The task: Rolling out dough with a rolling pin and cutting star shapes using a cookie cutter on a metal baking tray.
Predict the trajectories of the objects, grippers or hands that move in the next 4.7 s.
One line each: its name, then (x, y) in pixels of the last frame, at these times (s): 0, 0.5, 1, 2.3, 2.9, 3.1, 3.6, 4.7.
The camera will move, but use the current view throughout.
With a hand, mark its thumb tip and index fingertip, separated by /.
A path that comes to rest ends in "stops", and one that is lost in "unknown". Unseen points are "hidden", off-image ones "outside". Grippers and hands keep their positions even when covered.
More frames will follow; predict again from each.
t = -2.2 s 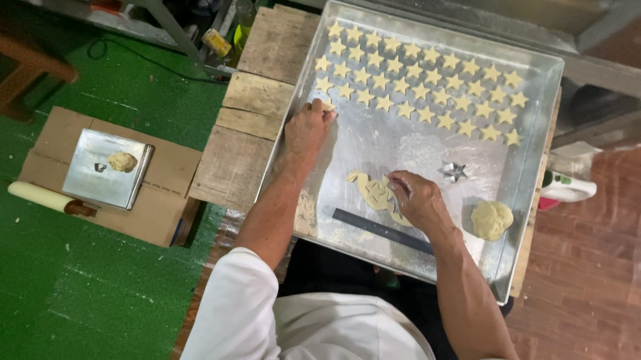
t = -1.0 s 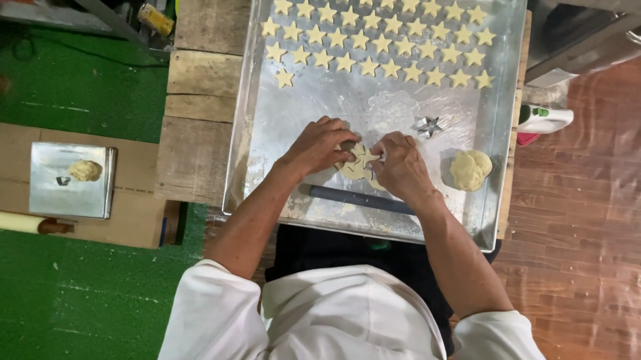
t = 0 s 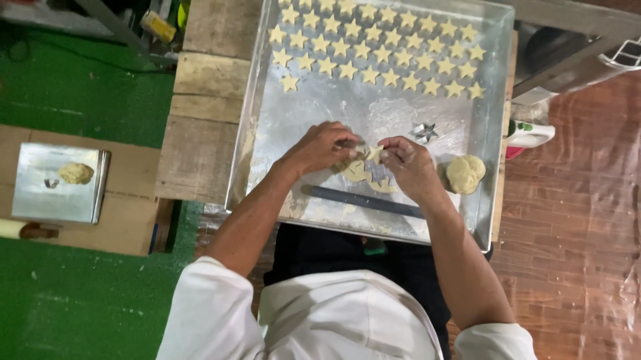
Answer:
star-shaped dough cutout: (375, 154) (347, 142) (327, 101) (312, 86) (308, 84) hidden hidden (310, 83)
left hand: (356, 157)/(355, 147) (336, 134)/(338, 137) (217, 76)/(217, 73) (224, 82)/(223, 83) stops
right hand: (383, 156)/(378, 146) (357, 139)/(349, 132) (342, 111)/(336, 95) (322, 86)/(318, 82) (307, 92)/(309, 79) (296, 95)/(296, 77) (294, 90)/(297, 79) (320, 94)/(319, 81)

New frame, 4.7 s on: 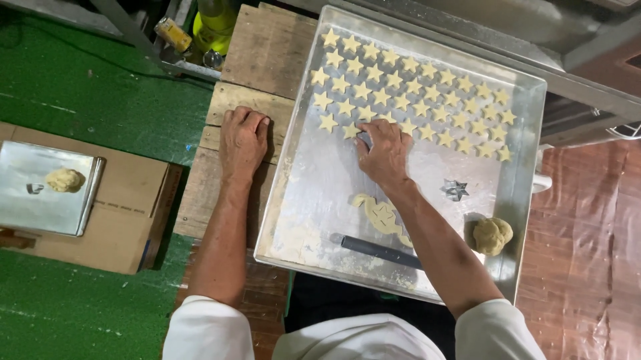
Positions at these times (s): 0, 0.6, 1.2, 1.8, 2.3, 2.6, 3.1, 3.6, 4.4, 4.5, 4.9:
dough scraps: (382, 216) (382, 216) (382, 216) (382, 216) (377, 211) (379, 214) (374, 220) (399, 247) (394, 257) stops
left hand: (266, 120)/(263, 123) (265, 119)/(263, 121) (265, 117)/(262, 118) (265, 119)/(263, 122) (353, 171)/(354, 162) (373, 207)/(375, 206) (374, 217)/(375, 218) (405, 273)/(406, 272) (375, 242)/(380, 233) (374, 239)/(379, 230) (375, 221)/(374, 204)
right hand: (358, 141)/(360, 130) (357, 141)/(359, 128) (403, 189)/(398, 182) (432, 227)/(423, 222) (397, 207)/(395, 198) (397, 207)/(393, 200) (397, 235)/(395, 232) (399, 218)/(392, 204) (381, 219)/(381, 209) (383, 222)/(384, 216) (383, 212)/(384, 203)

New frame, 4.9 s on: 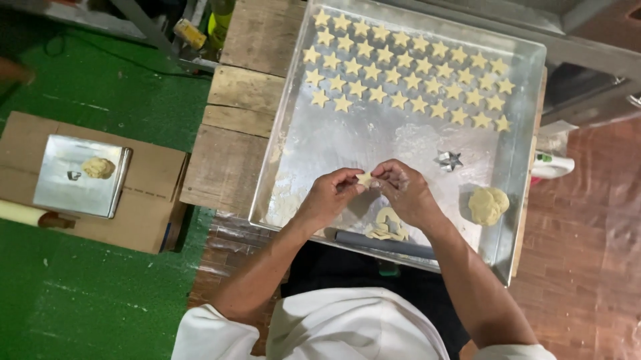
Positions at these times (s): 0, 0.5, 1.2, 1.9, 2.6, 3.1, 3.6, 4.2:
star-shaped dough cutout: (365, 179) (355, 175) (319, 122) (300, 97) stops
left hand: (363, 189)/(363, 174) (352, 182)/(354, 172) (273, 165)/(271, 149) (274, 168)/(274, 153) (275, 168)/(276, 153) (275, 166)/(276, 153) (278, 167)/(279, 153) (350, 228)/(354, 211)
right hand: (373, 182)/(373, 173) (364, 180)/(359, 173) (330, 125)/(331, 122) (312, 103)/(310, 99) (313, 104)/(312, 98) (314, 100)/(313, 97) (377, 135)/(373, 134) (409, 222)/(408, 199)

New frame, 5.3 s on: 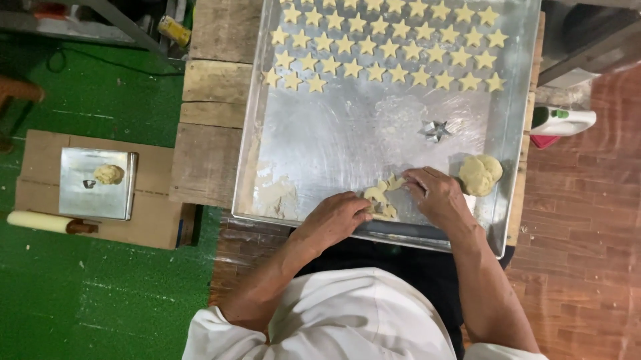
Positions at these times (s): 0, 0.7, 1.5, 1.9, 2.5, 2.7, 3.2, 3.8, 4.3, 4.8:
dough scraps: (382, 198) (383, 189) (390, 145) (392, 141) (393, 140) (387, 129) (381, 141) (388, 138) (381, 132) (379, 133)
left hand: (370, 216)/(368, 210) (370, 202)/(370, 196) (387, 147)/(396, 137) (388, 144)/(390, 121) (384, 139)/(384, 136) (377, 132)/(375, 109) (378, 136)/(379, 146) (382, 136)/(385, 136) (382, 133)/(381, 112) (376, 124)/(378, 133)
right hand: (405, 184)/(403, 175) (381, 197)/(381, 179) (388, 137)/(388, 118) (399, 127)/(393, 129) (395, 135)/(402, 132) (396, 129)/(397, 114) (388, 139)/(390, 117) (391, 134)/(389, 127) (375, 143)/(383, 124) (374, 143)/(400, 106)

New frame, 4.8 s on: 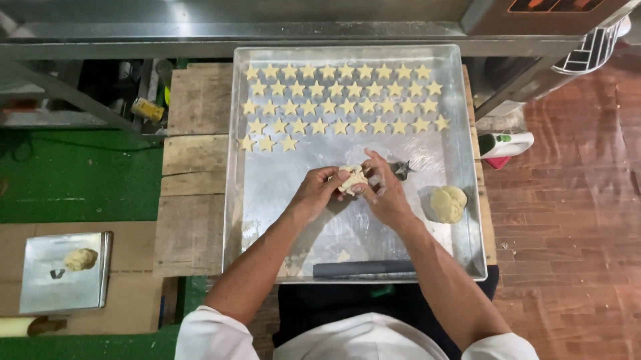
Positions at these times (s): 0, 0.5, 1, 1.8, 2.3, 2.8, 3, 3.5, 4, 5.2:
left hand: (349, 171)/(352, 179) (358, 190)/(356, 183) (361, 187)/(358, 183) (360, 185)/(357, 173) (358, 182)/(351, 164) (357, 177)/(353, 161) (356, 178)/(354, 170) (350, 170)/(351, 167) (350, 167)/(357, 164) (342, 167)/(346, 171)
right hand: (350, 189)/(367, 153) (359, 189)/(367, 158) (362, 189)/(366, 180) (362, 177)/(363, 165) (366, 175)/(369, 171) (355, 181)/(356, 165) (353, 184)/(361, 164) (358, 177)/(356, 160) (355, 182)/(360, 176) (356, 183)/(365, 153)

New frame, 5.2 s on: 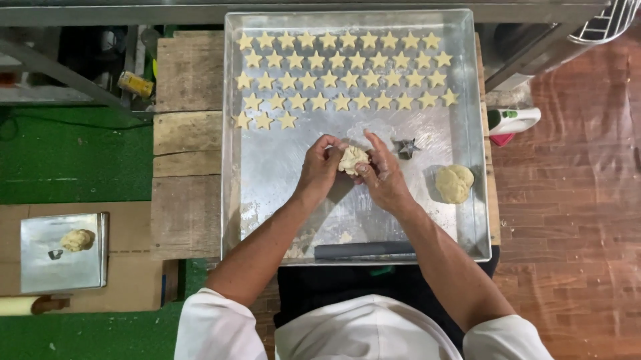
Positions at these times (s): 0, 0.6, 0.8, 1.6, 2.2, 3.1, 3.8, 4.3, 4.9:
dough scraps: (354, 160) (362, 151) (361, 150) (356, 169) (366, 161) (368, 158) (366, 157) (359, 161) (369, 160)
left hand: (346, 145)/(350, 150) (362, 161)/(355, 141) (359, 157)/(358, 143) (353, 152)/(355, 165) (358, 160)/(362, 162) (362, 166)/(362, 166) (361, 163)/(363, 150) (350, 151)/(361, 157) (361, 163)/(363, 152)
right hand: (361, 162)/(370, 130) (376, 161)/(369, 146) (361, 164)/(370, 142) (344, 182)/(344, 158) (372, 159)/(370, 151) (371, 162)/(369, 150) (382, 151)/(369, 148) (374, 158)/(365, 147) (384, 157)/(378, 157)

